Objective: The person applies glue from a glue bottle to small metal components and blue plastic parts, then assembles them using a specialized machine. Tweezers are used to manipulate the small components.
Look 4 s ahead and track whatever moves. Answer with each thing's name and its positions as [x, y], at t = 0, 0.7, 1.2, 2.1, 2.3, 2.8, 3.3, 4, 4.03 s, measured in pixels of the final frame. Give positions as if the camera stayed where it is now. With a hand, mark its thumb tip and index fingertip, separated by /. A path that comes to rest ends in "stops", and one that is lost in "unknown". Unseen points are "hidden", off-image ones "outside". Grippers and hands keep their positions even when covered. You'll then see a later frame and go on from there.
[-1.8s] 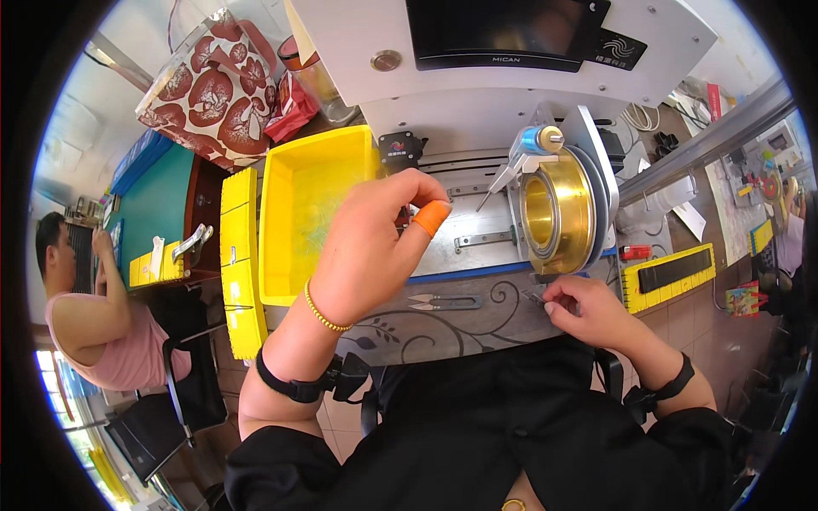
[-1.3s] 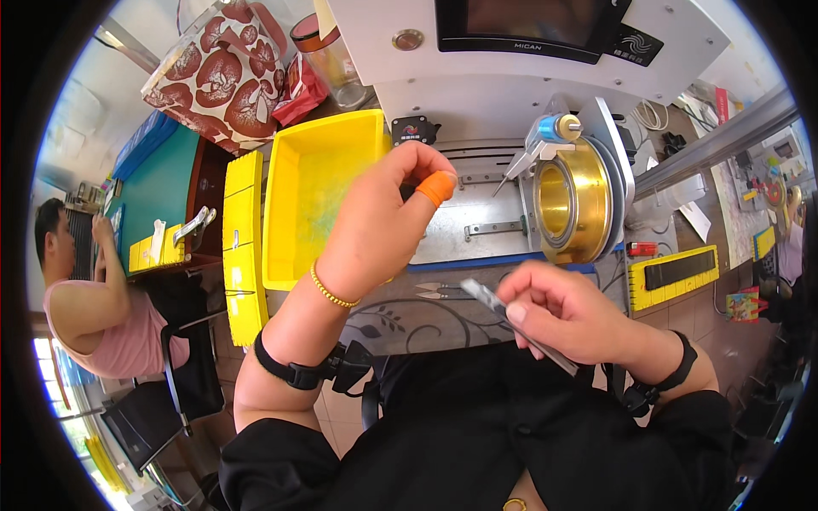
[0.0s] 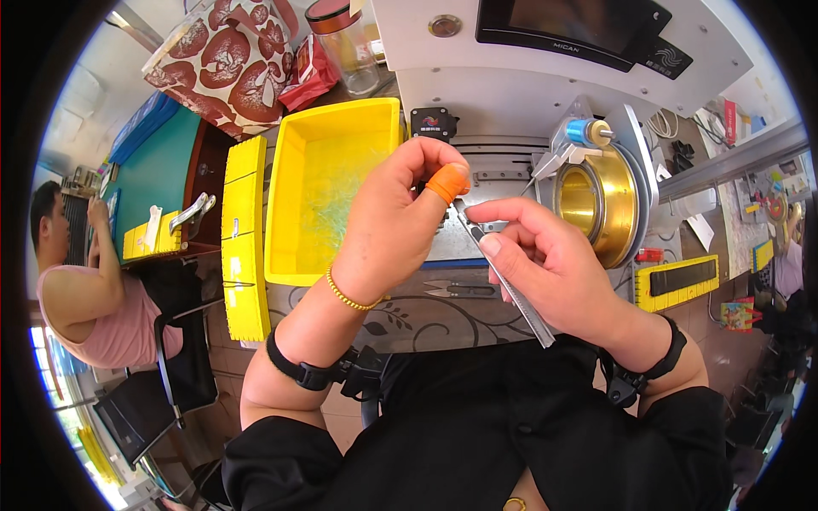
slim metal utility knife: [504, 273] [520, 291] [562, 273] hidden hidden [539, 280] stops
right hand: [487, 247]/[474, 224] [521, 285]/[508, 247] [564, 287]/[566, 270] [477, 208]/[477, 210] [473, 203]/[472, 204] [632, 273]/[649, 261] [722, 197]/[715, 183] [703, 188]/[702, 185] [699, 192]/[699, 189]

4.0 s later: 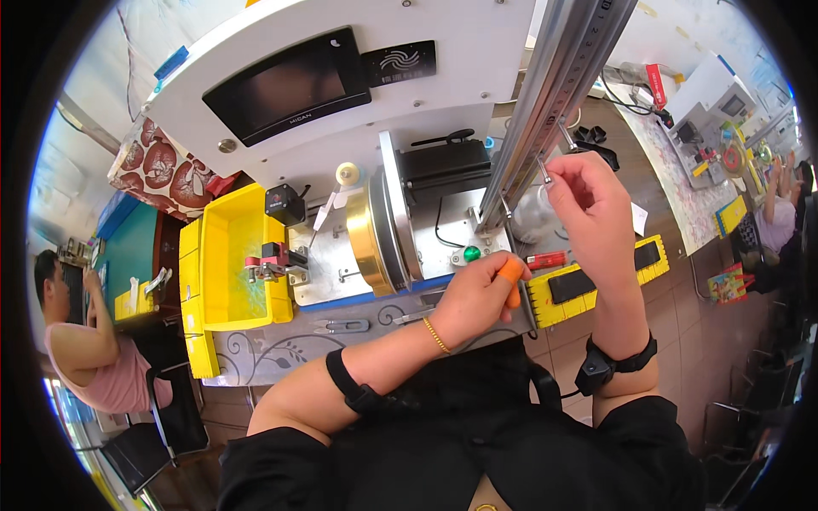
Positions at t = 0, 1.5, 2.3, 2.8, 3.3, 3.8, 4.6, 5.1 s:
left hand: [516, 259]/[523, 278] [528, 331]/[559, 295] [532, 329]/[558, 297] [529, 328]/[557, 298] [529, 326]/[556, 294] [565, 324]/[583, 286] [520, 223]/[536, 226] [489, 262]/[503, 270]
right hand: [552, 173]/[554, 170] [622, 312]/[628, 314] [602, 304]/[608, 306] [558, 321]/[564, 321] [596, 332]/[596, 333] [564, 454]/[571, 452] [567, 136]/[565, 138] [564, 164]/[561, 169]

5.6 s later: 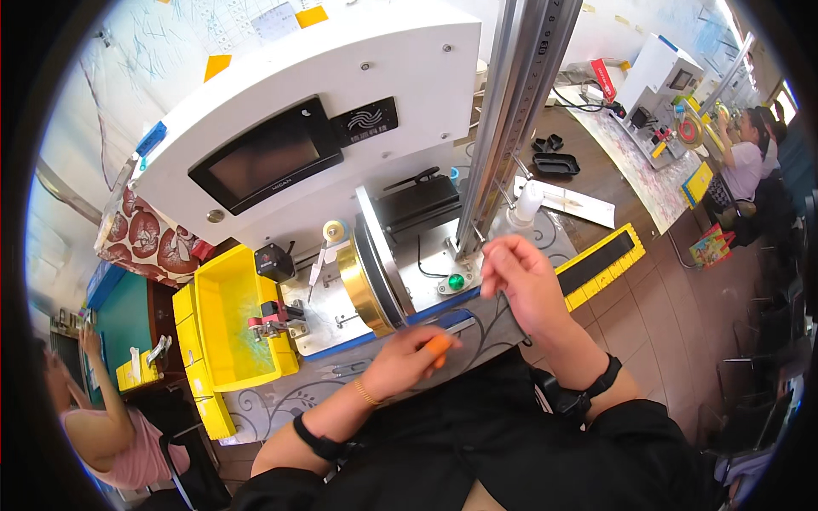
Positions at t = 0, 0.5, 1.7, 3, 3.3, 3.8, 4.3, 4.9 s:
left hand: [444, 341]/[453, 349] [352, 322]/[355, 284] [334, 344]/[326, 335] [339, 351]/[333, 346] [346, 319]/[367, 307] [339, 293]/[352, 279] [348, 313]/[357, 294] [337, 313]/[345, 310]
right hand: [494, 255]/[479, 253] [411, 272]/[404, 269] [350, 349]/[323, 331] [309, 312]/[301, 309] [312, 258]/[308, 240] [327, 271]/[322, 251] [334, 300]/[328, 299] [350, 327]/[331, 316]

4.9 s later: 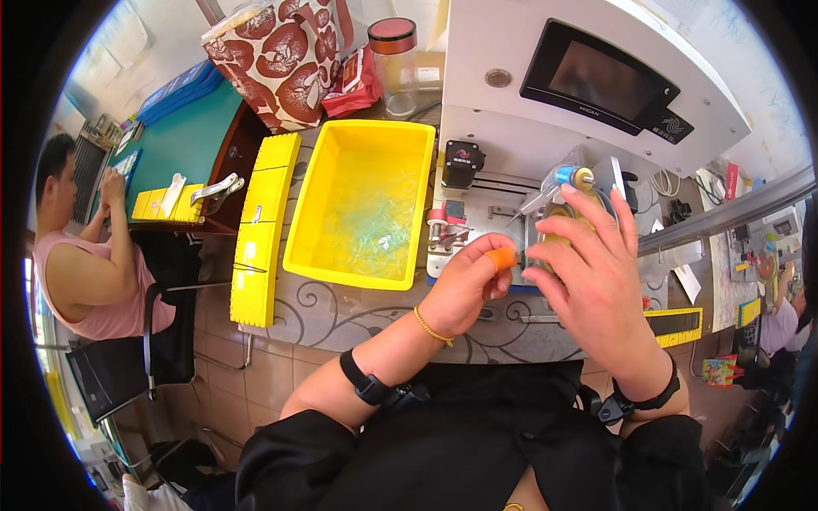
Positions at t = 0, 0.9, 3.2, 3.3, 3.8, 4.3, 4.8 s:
left hand: [508, 252]/[515, 253] [495, 223]/[510, 219] [426, 247]/[424, 249] stops
right hand: [541, 275]/[540, 256] [513, 244]/[503, 225] [532, 342]/[533, 337] stops

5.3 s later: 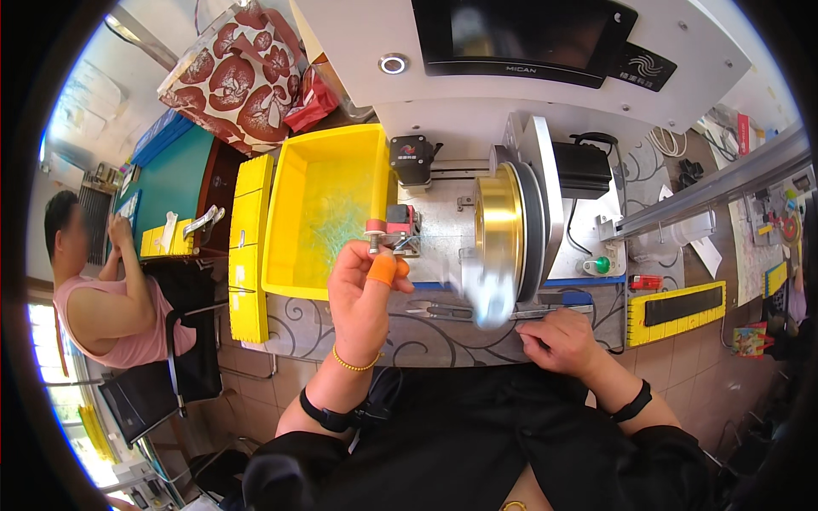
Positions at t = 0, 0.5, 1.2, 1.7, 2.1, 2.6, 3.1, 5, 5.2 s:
white glue bottle with blue tip: hidden hidden [728, 227] [669, 256] [508, 144] [519, 181] [485, 192] [765, 293] [759, 269]
left hand: [384, 254]/[383, 257] [370, 253]/[374, 257] [395, 258]/[401, 252] [425, 267]/[416, 260] [430, 271]/[420, 265] [431, 272]/[422, 264] [431, 273]/[420, 266] [419, 270]/[411, 267] [396, 270]/[390, 265]
right hand: [526, 338]/[525, 331] [626, 315]/[638, 300] [731, 238]/[734, 236] [712, 211]/[655, 189] [519, 103]/[489, 89] [518, 195]/[523, 135] [476, 222]/[499, 161] [776, 320]/[775, 250] [765, 279]/[771, 261]

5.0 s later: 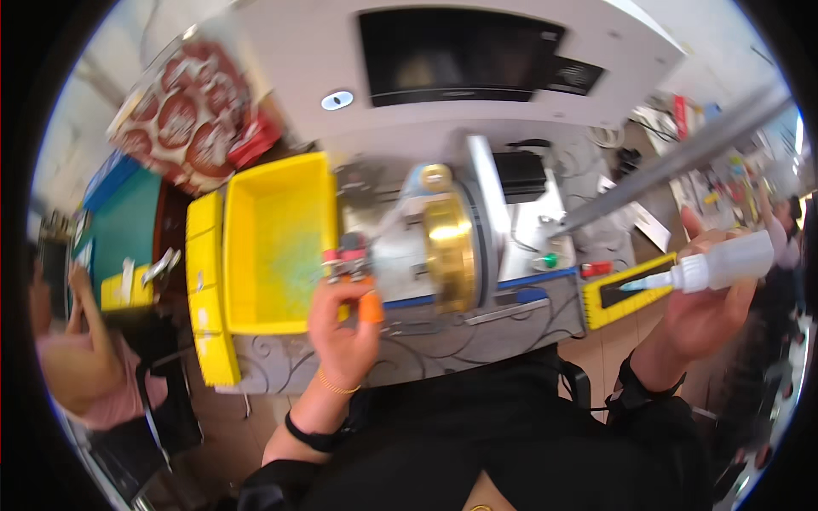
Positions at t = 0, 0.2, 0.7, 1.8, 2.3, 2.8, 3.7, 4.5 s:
slim metal utility knife: [507, 310] [507, 310] [507, 310] [521, 353] [439, 303] [424, 293] [423, 293] [493, 307]
white glue bottle with blue tip: [718, 264] [712, 242] hidden hidden hidden hidden hidden hidden
left hand: [382, 289]/[374, 288] [359, 292]/[353, 288] [359, 293]/[355, 290] [391, 228]/[389, 228] [366, 219]/[365, 220] [369, 219]/[369, 219] [373, 218]/[373, 220] [279, 204]/[288, 200]
right hand: [733, 285]/[724, 225] [719, 250]/[723, 233] [566, 310]/[571, 293] [518, 342]/[508, 340] [447, 308]/[430, 276] [435, 296]/[414, 263] [432, 293]/[409, 267] [494, 328]/[488, 303]

